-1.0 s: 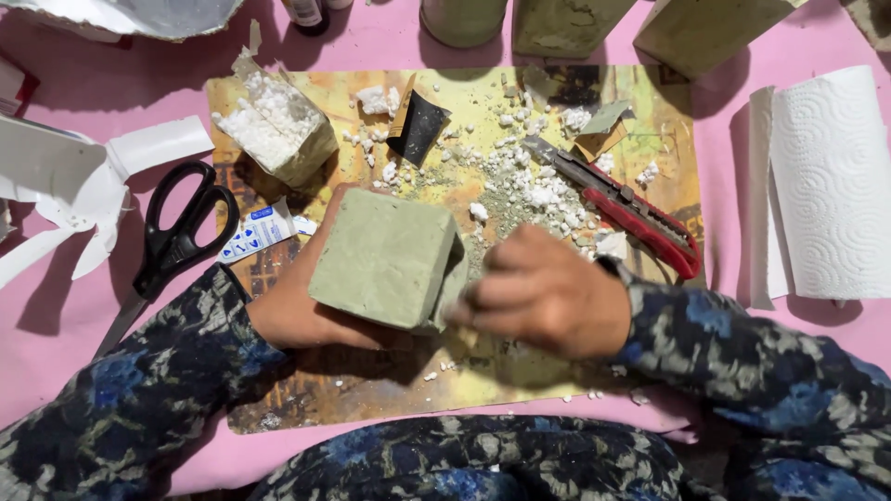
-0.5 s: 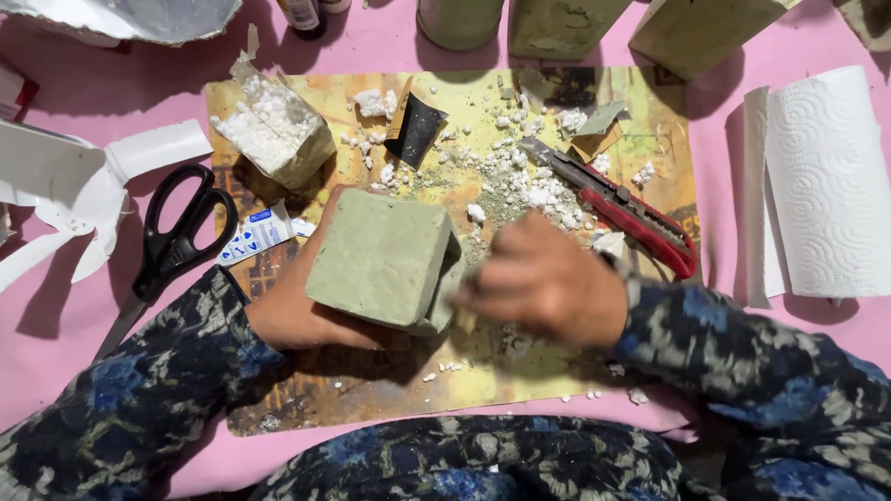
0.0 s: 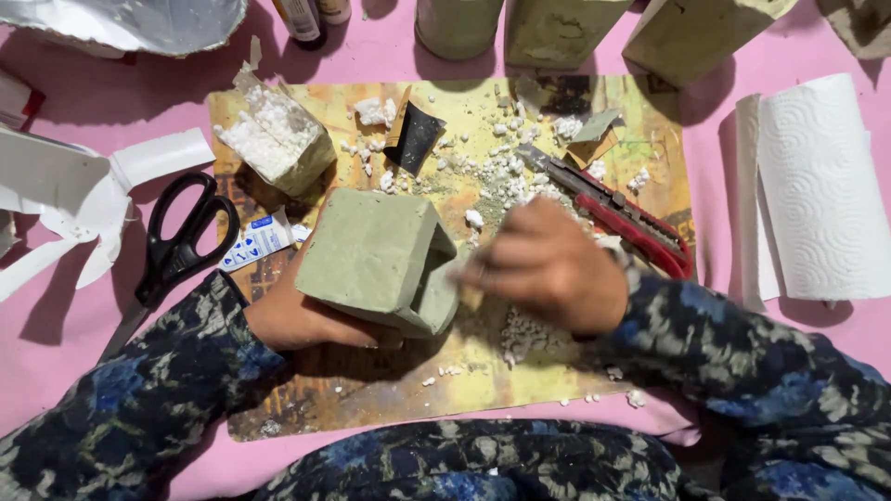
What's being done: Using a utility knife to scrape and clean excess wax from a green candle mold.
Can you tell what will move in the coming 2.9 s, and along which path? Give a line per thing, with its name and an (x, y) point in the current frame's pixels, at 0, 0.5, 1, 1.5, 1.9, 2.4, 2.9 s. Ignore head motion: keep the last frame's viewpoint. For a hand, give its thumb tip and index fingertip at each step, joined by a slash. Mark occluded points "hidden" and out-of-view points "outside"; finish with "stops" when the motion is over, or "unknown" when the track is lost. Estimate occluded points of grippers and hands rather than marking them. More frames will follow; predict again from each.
green square hollow candle mold: (380, 264) (373, 247) (368, 235) (367, 235) (370, 234) stops
small dusty piece of sandpaper: (469, 289) (483, 245) (464, 253) (449, 254) (445, 282) (474, 264) (423, 326)
left hand: (375, 347)/(376, 211) (378, 318)/(387, 221) (373, 300)/(387, 237) (374, 305)/(389, 246) (376, 302)/(394, 240) (379, 300)/(393, 239) (376, 303)/(398, 255)
right hand: (480, 286)/(447, 273) (512, 232)/(475, 225) (485, 271)/(457, 244) (470, 302)/(441, 282) (451, 327)/(442, 312) (517, 258)/(474, 248) (446, 332)/(426, 315)

